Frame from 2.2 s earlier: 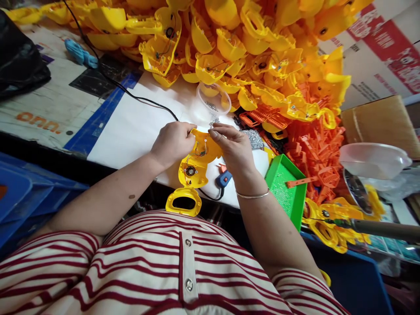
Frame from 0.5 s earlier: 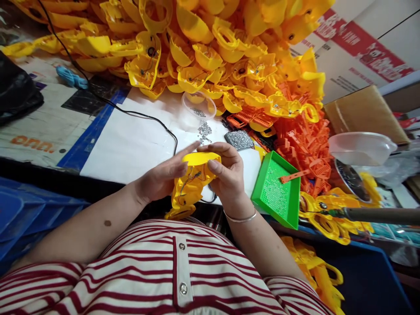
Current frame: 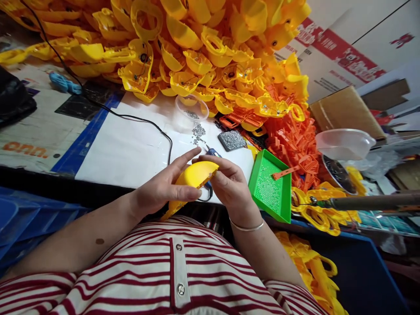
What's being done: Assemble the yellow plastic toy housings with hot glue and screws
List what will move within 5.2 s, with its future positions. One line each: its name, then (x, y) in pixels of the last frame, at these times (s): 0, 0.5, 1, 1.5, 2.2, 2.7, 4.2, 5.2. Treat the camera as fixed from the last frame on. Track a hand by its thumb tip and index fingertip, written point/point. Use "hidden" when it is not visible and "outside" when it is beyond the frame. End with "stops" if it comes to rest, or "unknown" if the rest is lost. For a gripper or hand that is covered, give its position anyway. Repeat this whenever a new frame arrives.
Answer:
yellow toy housing with loop handle: (194, 179) (199, 191) (200, 195) (198, 203) (196, 205) (204, 209) (188, 203) (172, 180)
left hand: (203, 190)/(201, 148) (216, 215)/(207, 159) (220, 225)/(204, 155) (220, 237)/(218, 173) (213, 238)/(215, 174) (209, 235)/(215, 180) (207, 196)/(208, 168) (160, 143)/(178, 136)
right hand: (213, 171)/(203, 158) (216, 189)/(209, 172) (225, 192)/(210, 172) (215, 201)/(210, 183) (212, 203)/(209, 185) (221, 212)/(211, 191) (205, 196)/(201, 176) (177, 163)/(187, 137)

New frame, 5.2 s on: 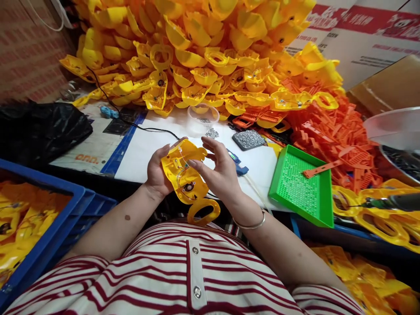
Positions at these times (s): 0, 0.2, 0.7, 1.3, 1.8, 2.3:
left hand: (173, 144)/(189, 138) (174, 144)/(191, 140) (178, 148)/(191, 147) (167, 139)/(184, 135) (171, 143)/(184, 133) (154, 134)/(181, 134)
right hand: (188, 159)/(197, 139) (179, 156)/(187, 135) (185, 152)/(183, 137) (192, 147)/(191, 138) (184, 167)/(186, 155) (211, 179)/(206, 171)

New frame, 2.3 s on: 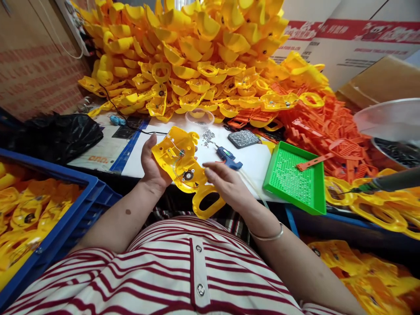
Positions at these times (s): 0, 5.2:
yellow toy housing with loop handle: (183, 164) (152, 152)
blue hot glue gun: (228, 157) (228, 166)
left hand: (155, 131)/(178, 131) (152, 131)/(148, 131)
right hand: (203, 167)/(201, 164) (228, 166)/(229, 157)

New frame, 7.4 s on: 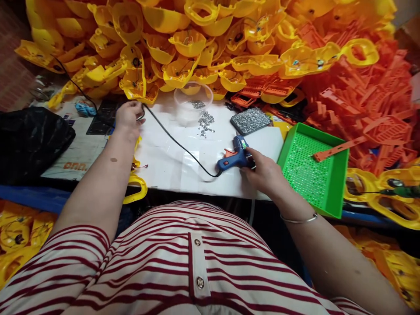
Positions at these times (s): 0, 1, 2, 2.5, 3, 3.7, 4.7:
yellow toy housing with loop handle: (135, 171) (135, 171) (130, 158) (151, 157) (212, 169) stops
blue hot glue gun: (240, 155) (175, 132) stops
right hand: (244, 168)/(244, 149) (187, 138)/(175, 130) (215, 202)/(209, 208) (206, 196)/(203, 200) (224, 166)/(222, 161) (216, 193)/(214, 189) (214, 187)/(213, 185)

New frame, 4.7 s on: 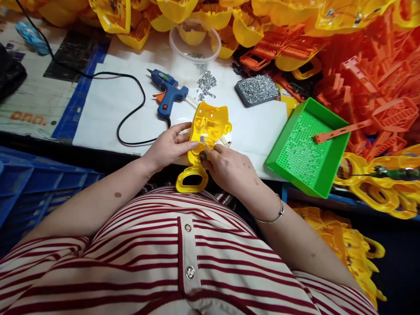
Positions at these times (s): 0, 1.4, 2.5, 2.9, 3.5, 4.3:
left hand: (201, 144)/(195, 125) (199, 141)/(200, 146) (197, 160)/(201, 129) stops
right hand: (206, 160)/(205, 158) (201, 148)/(199, 146) (206, 153)/(206, 155) (205, 153)/(203, 151) (208, 163)/(188, 145) (211, 165)/(200, 140)

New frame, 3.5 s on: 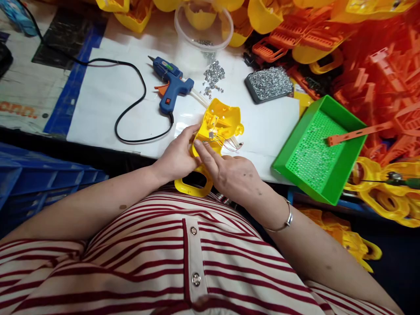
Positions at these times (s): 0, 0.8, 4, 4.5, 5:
yellow toy housing with loop handle: (212, 134) (213, 133) (258, 148) stops
gray electric screwdriver: (409, 183) (409, 183) outside hidden hidden
left hand: (205, 159)/(205, 126) (202, 158)/(204, 125) (245, 161)/(243, 147) (236, 168)/(232, 133) (242, 173)/(234, 117)
right hand: (212, 163)/(190, 143) (215, 165)/(204, 138) unknown

